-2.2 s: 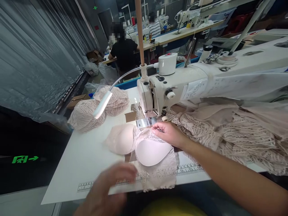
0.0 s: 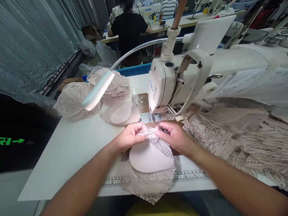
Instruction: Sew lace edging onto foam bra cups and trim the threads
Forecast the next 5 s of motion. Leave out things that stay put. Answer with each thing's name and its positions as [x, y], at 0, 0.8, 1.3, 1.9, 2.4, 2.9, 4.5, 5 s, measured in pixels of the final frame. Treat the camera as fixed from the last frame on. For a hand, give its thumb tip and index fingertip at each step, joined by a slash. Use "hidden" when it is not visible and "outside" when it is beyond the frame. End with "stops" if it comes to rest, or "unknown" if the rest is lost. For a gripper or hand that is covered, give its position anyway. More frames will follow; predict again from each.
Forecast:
left hand: [151, 138]/[146, 134] [152, 136]/[149, 137] [152, 136]/[150, 136] [151, 133]/[149, 135] [147, 133]/[149, 127] [149, 131]/[151, 130] unknown
right hand: [155, 132]/[160, 136] [156, 134]/[158, 132] [155, 135]/[152, 120] [155, 138]/[150, 120] [157, 135]/[152, 119] [155, 131]/[156, 136] unknown

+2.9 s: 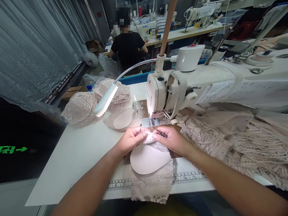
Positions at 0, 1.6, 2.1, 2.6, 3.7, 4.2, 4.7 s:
pink foam bra cup with lace: [151, 161] hidden hidden [193, 185] [171, 177] stops
pink foam bra cup with lace: [122, 119] hidden hidden [133, 150] [132, 160] [134, 168] [135, 169]
small black thread snips: [161, 133] hidden hidden [178, 151] [152, 138] [150, 135] [151, 140]

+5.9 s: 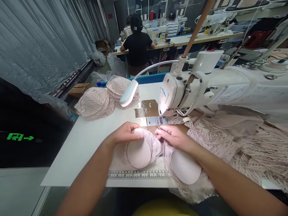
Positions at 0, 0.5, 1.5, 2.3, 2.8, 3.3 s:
pink foam bra cup with lace: [140, 151] [144, 154] [141, 155] [142, 158] [145, 156] [145, 156]
small black thread snips: [163, 130] [164, 131] [166, 131] [158, 135] [161, 134] [161, 130]
left hand: [144, 136]/[139, 138] [150, 138]/[148, 141] [151, 136]/[152, 139] [153, 140]/[155, 139] [148, 139]/[144, 138] [152, 137]/[154, 138]
right hand: [158, 131]/[160, 139] [157, 129]/[162, 136] [160, 133]/[155, 127] [154, 138]/[150, 129] [153, 136]/[154, 136] [159, 131]/[155, 130]

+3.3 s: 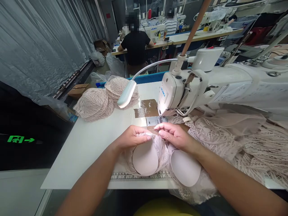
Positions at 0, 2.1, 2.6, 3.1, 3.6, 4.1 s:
pink foam bra cup with lace: [145, 157] hidden hidden [158, 152] [150, 149] [147, 152]
small black thread snips: [161, 130] hidden hidden [169, 130] [166, 130] [164, 128]

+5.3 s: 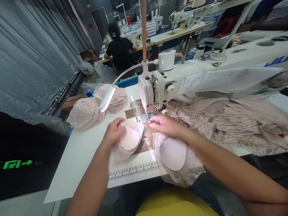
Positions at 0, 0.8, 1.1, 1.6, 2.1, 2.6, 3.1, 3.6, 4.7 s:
pink foam bra cup with lace: [173, 155] [170, 157] [167, 160] [167, 160] [165, 157] [158, 149] [156, 150] [156, 149] [144, 152]
pink foam bra cup with lace: [130, 138] [125, 132] stops
small black thread snips: [153, 122] [172, 134] [171, 134] [166, 130] [165, 125] [161, 124] [159, 126] [159, 127] [156, 126]
left hand: [125, 127]/[125, 121] [155, 137]/[152, 142] [158, 141]/[158, 142] [157, 139]/[155, 146] [154, 137]/[154, 141] [148, 128]/[150, 131] [146, 127]/[144, 135] [148, 131]/[146, 133] [144, 140]/[150, 135]
right hand: [152, 125]/[151, 127] [167, 136]/[169, 139] [167, 137]/[166, 140] [159, 132]/[172, 138] [158, 127]/[169, 131] [154, 126]/[159, 131] [153, 126]/[156, 133] [153, 130]/[156, 133] [150, 129]/[146, 128]

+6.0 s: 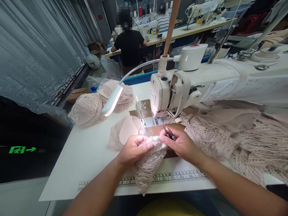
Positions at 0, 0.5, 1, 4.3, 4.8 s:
pink foam bra cup with lace: [149, 161] [169, 170] [156, 167] hidden hidden
pink foam bra cup with lace: [127, 131] [131, 131] [120, 140] hidden hidden
small black thread snips: [169, 133] [188, 154] [189, 171] hidden hidden
left hand: [152, 146]/[153, 149] [128, 144]/[132, 131] [104, 151]/[108, 151] unknown
right hand: [161, 136]/[164, 142] [182, 157]/[173, 155] [177, 171]/[176, 173] unknown

